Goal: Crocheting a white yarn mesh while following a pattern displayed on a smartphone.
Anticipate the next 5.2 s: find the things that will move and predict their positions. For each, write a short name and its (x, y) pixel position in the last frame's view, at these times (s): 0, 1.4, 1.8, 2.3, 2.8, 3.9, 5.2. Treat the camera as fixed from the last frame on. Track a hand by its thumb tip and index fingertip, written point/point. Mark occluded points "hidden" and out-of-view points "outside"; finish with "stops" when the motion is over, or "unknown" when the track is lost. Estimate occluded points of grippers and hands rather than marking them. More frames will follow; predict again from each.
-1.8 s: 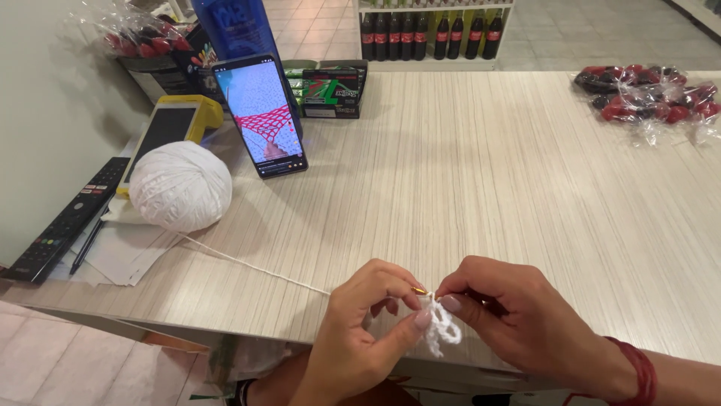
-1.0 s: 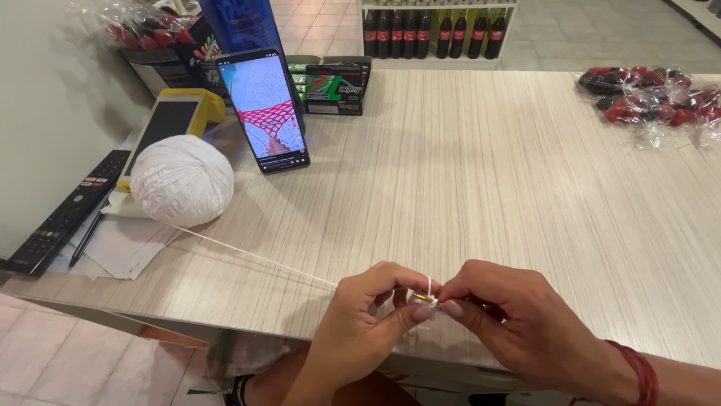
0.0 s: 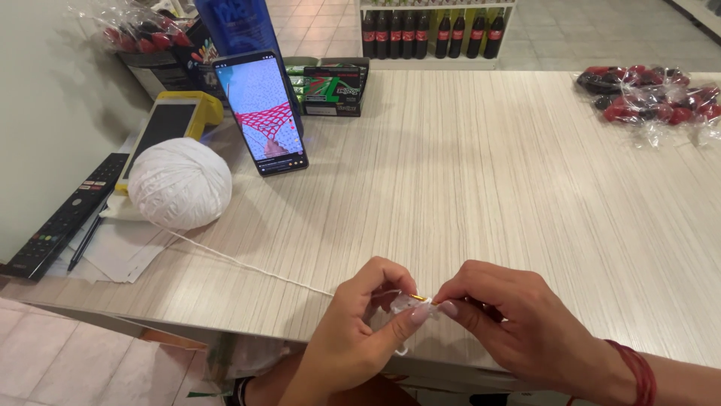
gold crochet hook: (453, 303) (451, 295) (484, 280) (485, 282) (492, 278) (460, 306) (457, 296)
white crocheted mesh piece: (412, 309) (400, 310) (403, 311) (405, 313) (406, 315) (399, 315) (423, 301)
left hand: (426, 310)/(413, 301) (421, 311)/(421, 305) (419, 313)/(420, 311) (416, 314)/(421, 318) (415, 314)/(421, 317) (428, 312)/(419, 311) (432, 301)/(429, 290)
right hand: (446, 304)/(441, 310) (450, 306)/(444, 285) (463, 297)/(453, 289) (466, 301)/(453, 289) (462, 300)/(458, 293) (450, 307)/(415, 290) (443, 298)/(434, 293)

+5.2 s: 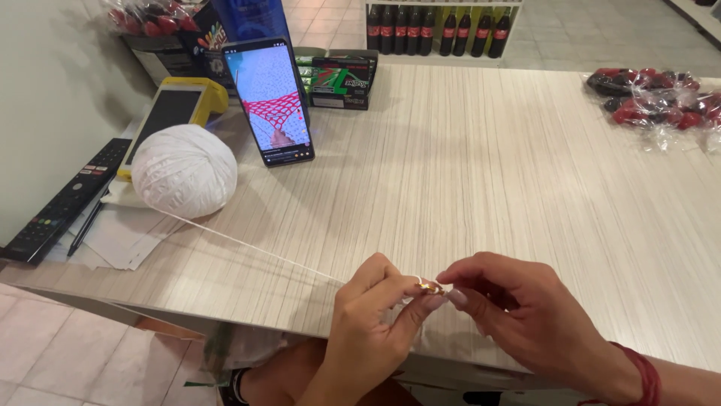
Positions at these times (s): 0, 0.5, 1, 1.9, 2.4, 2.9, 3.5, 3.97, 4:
gold crochet hook: (464, 293) (462, 291) (506, 277) (511, 275) (515, 273) (466, 300) (455, 288) (465, 279) (465, 280)
white crocheted mesh piece: (430, 298) (420, 302) (417, 307) (425, 321) (423, 322) (428, 314) (426, 301) (434, 299) (434, 299)
left hand: (440, 297)/(436, 286) (433, 301)/(425, 300) (434, 306)/(429, 308) (427, 316)/(427, 331) (426, 319)/(421, 333) (433, 314)/(424, 315) (439, 305)/(436, 294) (425, 300)/(415, 307) (427, 300)/(416, 308)
right hand: (450, 295)/(441, 290) (469, 289)/(450, 279) (476, 292)/(462, 280) (480, 289)/(468, 295) (485, 284)/(470, 293) (472, 292)/(457, 310) (438, 298)/(431, 299) (446, 287)/(455, 297) (445, 287)/(454, 298)

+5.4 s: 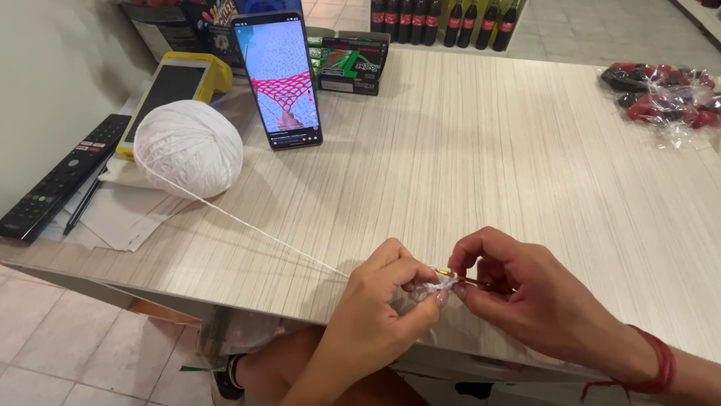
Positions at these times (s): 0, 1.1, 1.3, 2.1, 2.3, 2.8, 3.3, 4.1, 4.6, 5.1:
left hand: (438, 297)/(439, 287) (437, 299)/(433, 297) (439, 296)/(440, 287) (422, 293)/(419, 293) (427, 295)/(406, 296) (426, 291)/(426, 287) (425, 286)/(419, 290) (439, 288)/(434, 291) (435, 290)/(432, 289) (433, 291)/(433, 282)
right hand: (461, 291)/(453, 278) (465, 301)/(459, 281) (463, 297)/(458, 280) (463, 295)/(459, 273) (462, 294)/(457, 274) (457, 289)/(449, 277) (453, 293)/(449, 284) (443, 297)/(442, 295) (448, 283)/(450, 295) (443, 292)/(445, 289)

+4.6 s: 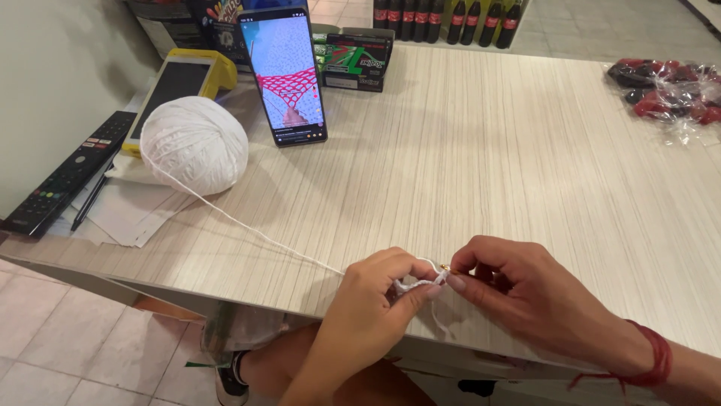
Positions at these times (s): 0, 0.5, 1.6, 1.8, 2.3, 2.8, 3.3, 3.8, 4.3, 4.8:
gold crochet hook: (480, 279) (483, 284) (497, 276) (502, 275) (517, 280) (517, 280) (519, 281) (520, 277) (516, 280) (506, 286)
white crocheted mesh piece: (426, 286) (422, 286) (438, 294) (444, 291) (459, 301) (459, 303) (458, 301) (458, 303) (457, 301) (447, 306)
left hand: (440, 286)/(437, 285) (438, 287)/(438, 278) (419, 305)/(426, 274) (390, 280)/(382, 245) (437, 290)/(423, 225) (461, 321)/(446, 229) (439, 299)/(431, 236) (441, 314)/(434, 256) (447, 316)/(433, 250) (432, 282)/(414, 269)
right hand: (453, 280)/(455, 291) (448, 288)/(450, 286) (468, 294)/(466, 278) (475, 293)/(471, 278) (488, 302)/(476, 281) (492, 298)/(480, 279) (486, 300)/(479, 280) (488, 297)/(477, 275) (488, 297)/(478, 277) (473, 304)/(472, 288)

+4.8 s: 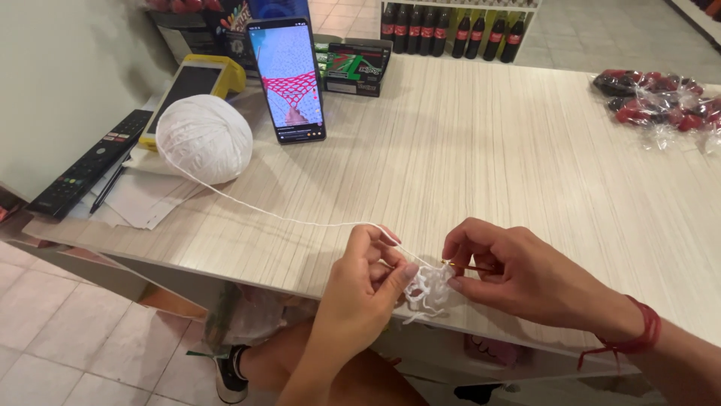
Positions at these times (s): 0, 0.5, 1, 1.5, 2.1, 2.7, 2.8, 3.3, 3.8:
gold crochet hook: (482, 270) (483, 267) (481, 269) (473, 269) (465, 271) (457, 270) (454, 265) (444, 275) (448, 273)
white crocheted mesh piece: (428, 286) (429, 281) (429, 283) (419, 286) (418, 289) (423, 292) (426, 293) (417, 296) (415, 294)
left hand: (414, 263)/(398, 252) (411, 264)/(389, 244) (424, 289)/(402, 249) (441, 282)/(437, 255) (429, 267)/(428, 268) (423, 272)/(404, 280) (421, 268)/(406, 279) (418, 273)/(397, 287) (415, 271)/(403, 269)
right hand: (452, 286)/(452, 272) (454, 284)/(453, 270) (453, 284)/(454, 272) (446, 283)/(447, 276) (444, 275)/(439, 287) (433, 277)/(428, 280) (439, 264)/(425, 277) (431, 279)/(420, 280) (429, 279)/(430, 277)

